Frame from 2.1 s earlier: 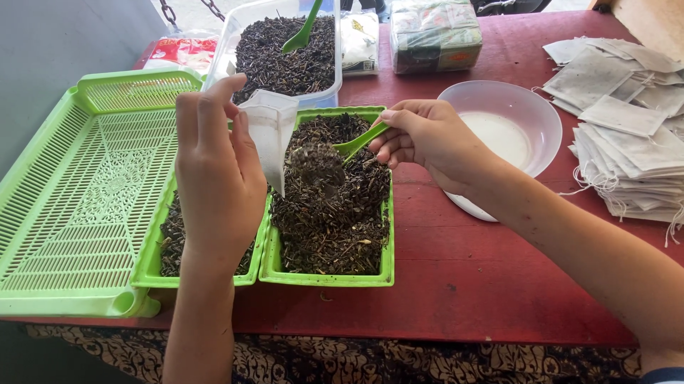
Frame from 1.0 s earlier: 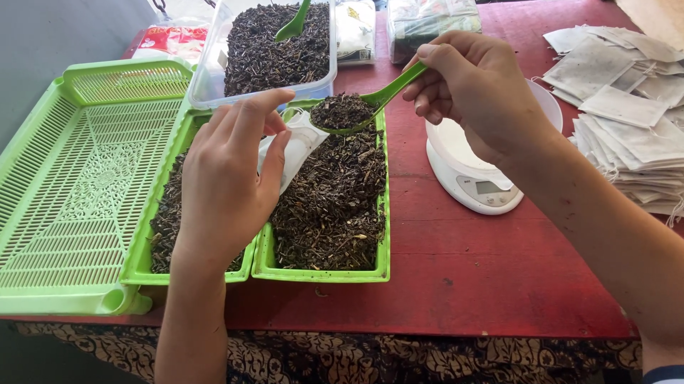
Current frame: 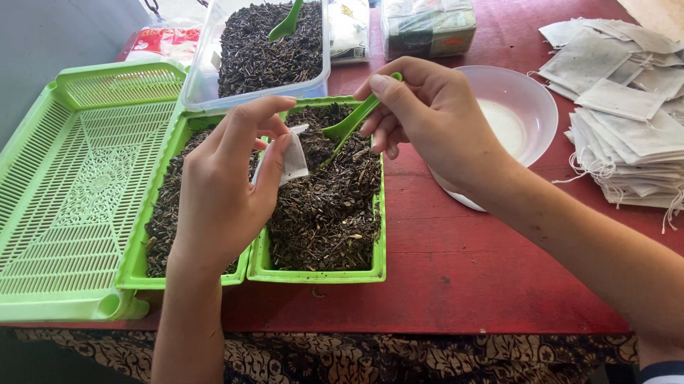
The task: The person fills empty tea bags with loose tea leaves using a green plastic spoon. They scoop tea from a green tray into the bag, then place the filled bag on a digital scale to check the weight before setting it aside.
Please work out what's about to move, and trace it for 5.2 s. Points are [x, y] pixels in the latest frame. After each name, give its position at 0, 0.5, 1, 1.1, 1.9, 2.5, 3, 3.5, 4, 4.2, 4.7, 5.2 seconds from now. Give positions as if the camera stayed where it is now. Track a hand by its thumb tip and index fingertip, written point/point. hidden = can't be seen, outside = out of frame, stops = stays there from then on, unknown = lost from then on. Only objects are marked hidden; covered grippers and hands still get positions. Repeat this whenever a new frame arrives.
green plastic spoon: [340, 131] [339, 128] [334, 139] [332, 141] [304, 138] [323, 136] [324, 128] [319, 129] [331, 114] [322, 123] [324, 104] [323, 91]
white drawstring tea bag: [292, 156] [291, 154] [305, 169] [308, 171] [299, 175] [306, 174] [306, 172] [308, 173] [310, 172] [302, 169] [302, 165] [295, 160]
left hand: [285, 137]/[289, 106] [288, 139]/[287, 104] [296, 147]/[301, 116] [298, 148]/[303, 115] [285, 141]/[246, 86] [294, 144]/[271, 97] [290, 143]/[269, 100] [292, 146]/[270, 107] [290, 144]/[271, 104] [283, 137]/[257, 100] [282, 134]/[256, 99] [266, 125]/[242, 96]
right hand: [373, 80]/[361, 102] [374, 73]/[360, 97] [342, 110]/[338, 117] [336, 108]/[334, 121] [230, 51]/[224, 68] [229, 21]/[274, 67] outside/[298, 56] [241, 4]/[229, 28] outside/[300, 50] [241, 2]/[247, 51] outside/[292, 64] outside/[306, 47]

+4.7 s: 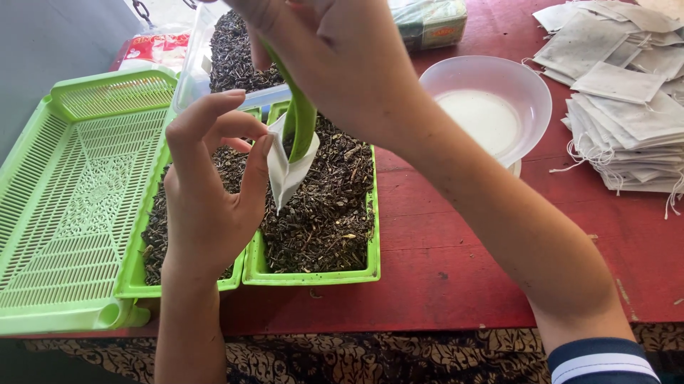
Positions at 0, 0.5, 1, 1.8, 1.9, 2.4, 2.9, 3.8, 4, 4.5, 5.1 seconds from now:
green plastic spoon: [300, 107] [302, 93] [317, 110] [317, 197] stops
white drawstring tea bag: [287, 169] [281, 164] [230, 135] [262, 179] [268, 185] [293, 127] [304, 122] [307, 111] [311, 117] [310, 123] [296, 127]
left hand: [267, 138]/[235, 104] [250, 130]/[221, 102] [173, 108]/[136, 84] [231, 135]/[193, 108] [244, 140]/[207, 115] [303, 178]/[283, 114] [298, 168]/[278, 174] [300, 171]/[290, 173] [298, 171]/[290, 170] [305, 178]/[294, 151] [298, 168]/[290, 154]
right hand: outside/[268, 68] outside/[281, 49] [335, 77]/[341, 90] [304, 203]/[281, 121] [296, 219]/[293, 183] [311, 159]/[305, 148] [328, 163]/[313, 138] [327, 169]/[319, 151] [331, 161]/[335, 152] [331, 160]/[342, 158] [328, 164]/[349, 155]

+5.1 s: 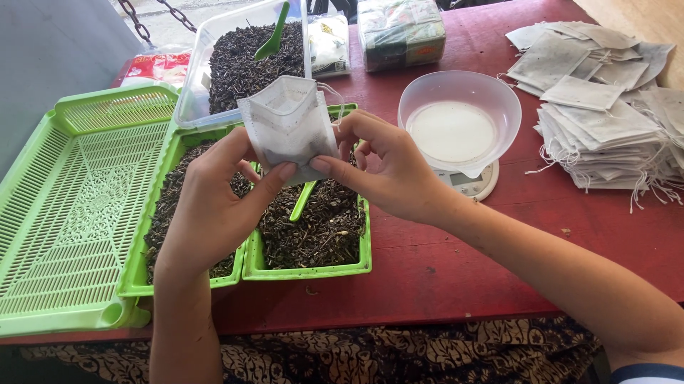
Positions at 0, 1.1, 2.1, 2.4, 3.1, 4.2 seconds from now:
white drawstring tea bag: [290, 131] [293, 147] [293, 167] [296, 150] [293, 145] [432, 68]
left hand: [292, 167]/[284, 156] [295, 170]/[295, 148] [274, 153]/[269, 156] [299, 173]/[292, 126] [296, 171]/[286, 127] [431, 95]/[430, 53]
right hand: [319, 164]/[337, 156] [324, 154]/[334, 158] [312, 192]/[316, 184] [319, 174]/[321, 170] [326, 157]/[326, 156] [489, 205]/[488, 184]

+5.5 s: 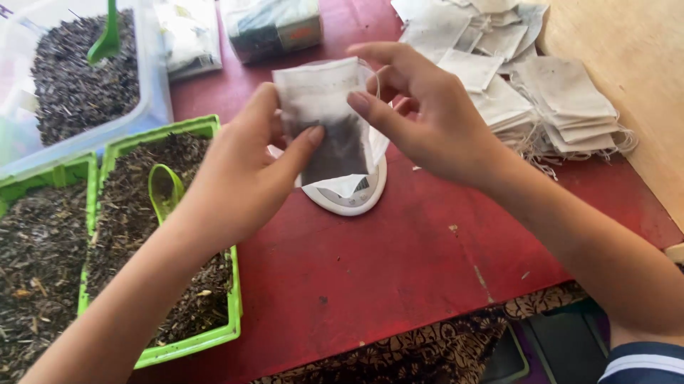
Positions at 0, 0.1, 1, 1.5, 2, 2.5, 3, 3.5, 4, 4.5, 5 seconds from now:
white drawstring tea bag: [326, 121] [328, 108] [310, 83] [309, 77] [309, 77] [309, 77] [309, 77] [309, 77] [308, 82] [285, 74] [251, 160]
left hand: [319, 135]/[308, 120] [315, 107]/[294, 118] [294, 76]/[278, 72] [291, 105]/[272, 88] [269, 114]/[257, 97] [265, 120]/[254, 108] [273, 122]/[259, 106] [292, 112]/[260, 67] [283, 56]/[270, 56] [257, 45]/[256, 1] [219, 129]/[228, 124]
right hand: [352, 100]/[349, 57] [332, 75]/[339, 77] [323, 46]/[322, 36] [364, 51]/[362, 43] [386, 76]/[383, 68] [384, 80]/[378, 69] [378, 85]/[370, 67] [340, 75]/[331, 31] [310, 50]/[314, 43] [274, 27]/[268, 19] [276, 124]/[277, 105]

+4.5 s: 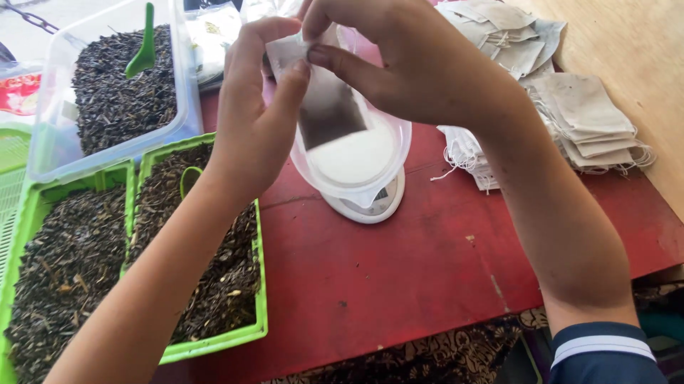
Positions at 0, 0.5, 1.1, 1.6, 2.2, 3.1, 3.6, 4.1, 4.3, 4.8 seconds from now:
white drawstring tea bag: [322, 94] [294, 174] [285, 249] [286, 200] [294, 173] [269, 155] [272, 174] [284, 188] [283, 195] [91, 235]
left hand: [298, 68]/[300, 30] [273, 147]/[280, 143] [243, 217]/[247, 208] [209, 191]/[230, 171] [286, 227]/[265, 258] [262, 205]/[269, 239] [266, 197]/[263, 222] [276, 206]/[249, 244] [266, 199]/[273, 207] [53, 219]/[11, 260]
right hand: [317, 54]/[313, 47] [320, 143]/[321, 125] [309, 213]/[310, 197] [303, 230]/[295, 209] [304, 212]/[302, 203] [300, 209]/[310, 229] [302, 218]/[307, 231] [299, 215]/[316, 227] [300, 223]/[311, 230] [91, 217]/[91, 207]

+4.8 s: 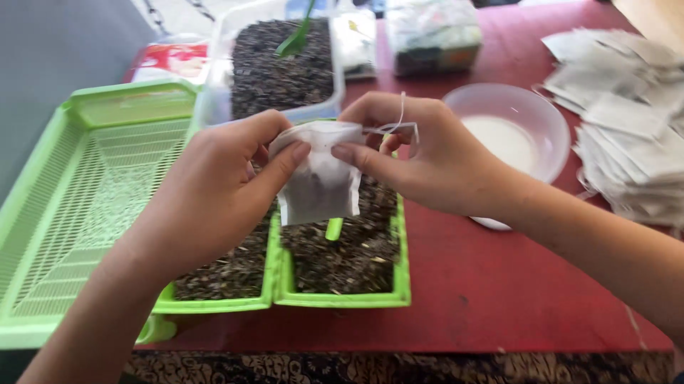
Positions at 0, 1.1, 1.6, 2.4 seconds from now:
white drawstring tea bag: [318, 171] [187, 114] [193, 111] hidden
left hand: [305, 150]/[272, 175] [162, 96]/[165, 94] [161, 93]/[164, 91] [191, 84]/[164, 57]
right hand: [338, 153]/[335, 146] [195, 92]/[198, 90] [203, 85]/[207, 85] [212, 126]/[202, 102]

